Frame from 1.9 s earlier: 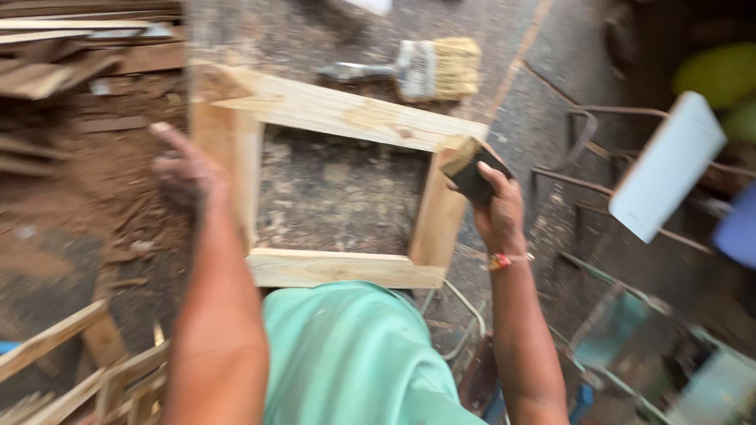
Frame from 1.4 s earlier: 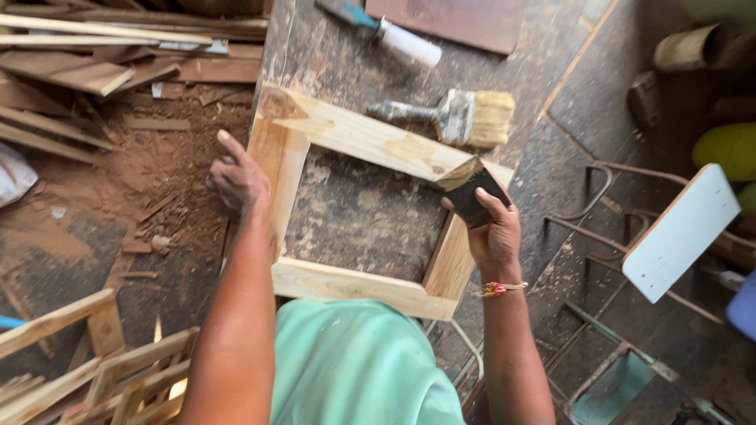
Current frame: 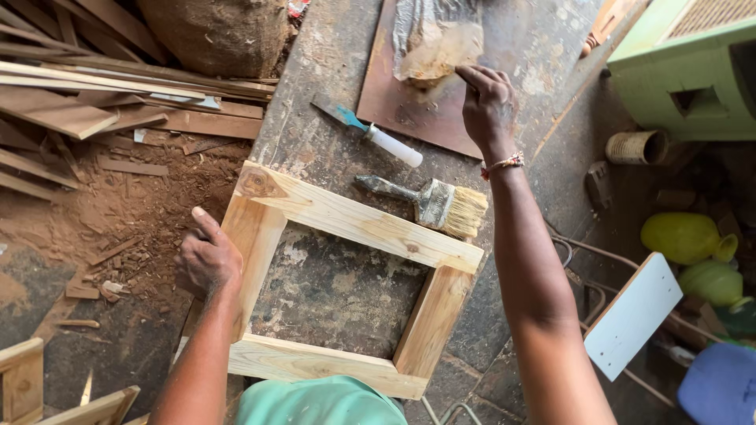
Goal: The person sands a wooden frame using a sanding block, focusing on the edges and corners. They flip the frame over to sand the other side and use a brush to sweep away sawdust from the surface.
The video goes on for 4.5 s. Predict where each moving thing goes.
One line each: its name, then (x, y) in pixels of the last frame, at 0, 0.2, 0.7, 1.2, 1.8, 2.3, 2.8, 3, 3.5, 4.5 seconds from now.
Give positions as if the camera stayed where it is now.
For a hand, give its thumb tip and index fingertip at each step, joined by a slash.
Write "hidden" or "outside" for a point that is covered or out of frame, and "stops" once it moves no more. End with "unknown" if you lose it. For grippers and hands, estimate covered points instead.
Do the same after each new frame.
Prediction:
dark flat putty scraper: (465, 73) (469, 74) (451, 90) (447, 125) (439, 102) (442, 127) (435, 103) (459, 118) (476, 89) (521, 15)
right hand: (469, 77)/(458, 68) (468, 81)/(458, 74) (465, 94)/(454, 86) (454, 137)/(437, 123) (450, 107)/(436, 105) (450, 130)/(437, 119) (454, 95)/(432, 99) (453, 117)/(444, 116) outside (544, 31)/(540, 14)

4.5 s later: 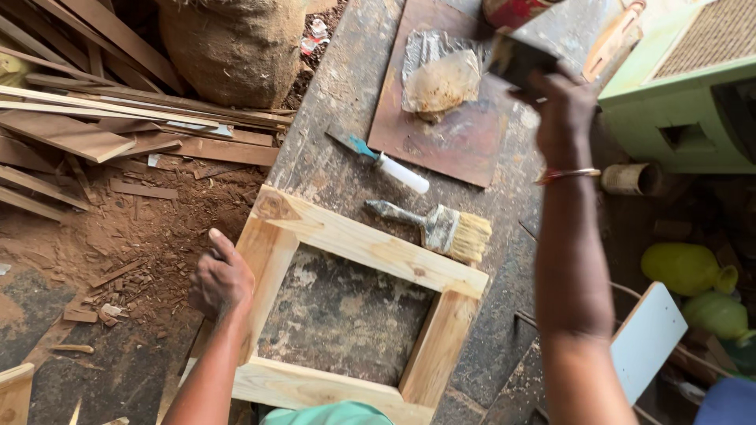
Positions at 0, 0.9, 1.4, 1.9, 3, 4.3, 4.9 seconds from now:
dark flat putty scraper: (520, 61) (453, 144) (481, 133) (452, 110) (432, 118) (460, 121) (448, 147)
left hand: (212, 230)/(231, 270) (217, 224)/(228, 257) (219, 224)/(231, 254) (219, 226)/(233, 259) (217, 224)/(229, 258) (217, 228)/(227, 263) (217, 229)/(230, 265)
right hand: (541, 76)/(537, 62) (461, 158)/(455, 150) (489, 130)/(489, 145) (455, 113)/(440, 112) (435, 118)/(434, 129) (486, 118)/(478, 120) (447, 159)/(441, 142)

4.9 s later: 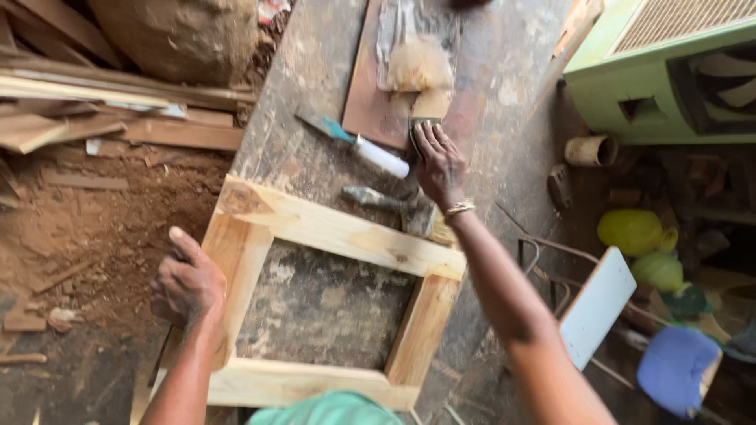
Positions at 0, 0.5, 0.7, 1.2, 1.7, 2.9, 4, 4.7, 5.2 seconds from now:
dark flat putty scraper: (425, 130) (430, 109) (427, 118) (454, 288) (432, 406) (376, 408) (373, 391) stops
left hand: (178, 229)/(196, 266) (179, 230)/(196, 266) (176, 229)/(198, 271) (170, 225)/(188, 257) (159, 217)/(173, 248) (250, 376)/(242, 345) outside outside outside
right hand: (425, 143)/(418, 125) (432, 116)/(432, 112) (427, 122)/(426, 115) (462, 290)/(460, 263) (437, 417)/(446, 389) (384, 418)/(374, 404) (377, 399)/(369, 384) (374, 400)/(367, 388) (374, 404)/(368, 391)

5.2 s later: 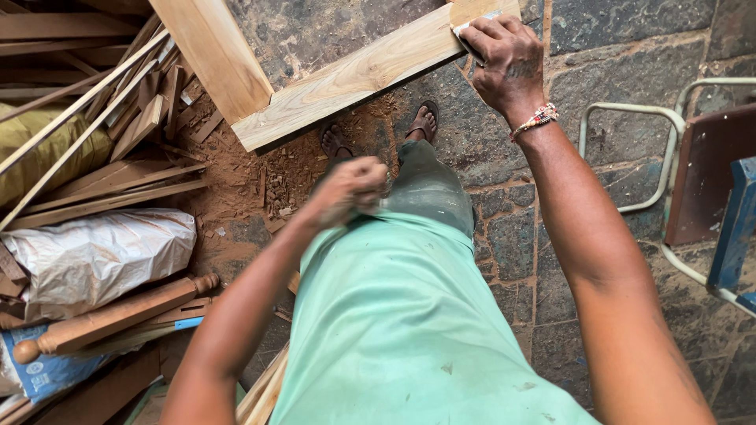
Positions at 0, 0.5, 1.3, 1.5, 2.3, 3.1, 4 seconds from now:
dark flat putty scraper: (476, 35) (477, 36) (517, 9) (527, 5) (468, 41) outside (453, 39)
left hand: (348, 169)/(345, 173) (72, 339)/(40, 333) (174, 32)/(197, 59) (180, 34)/(205, 58) (192, 43)/(202, 70) (188, 44)/(211, 65) (212, 46)/(232, 71)
right hand: (488, 45)/(468, 35) (483, 40)/(466, 36) (538, 8)/(506, 13) outside (496, 35)/(467, 35) (496, 12)/(474, 6) (466, 61)/(444, 48)

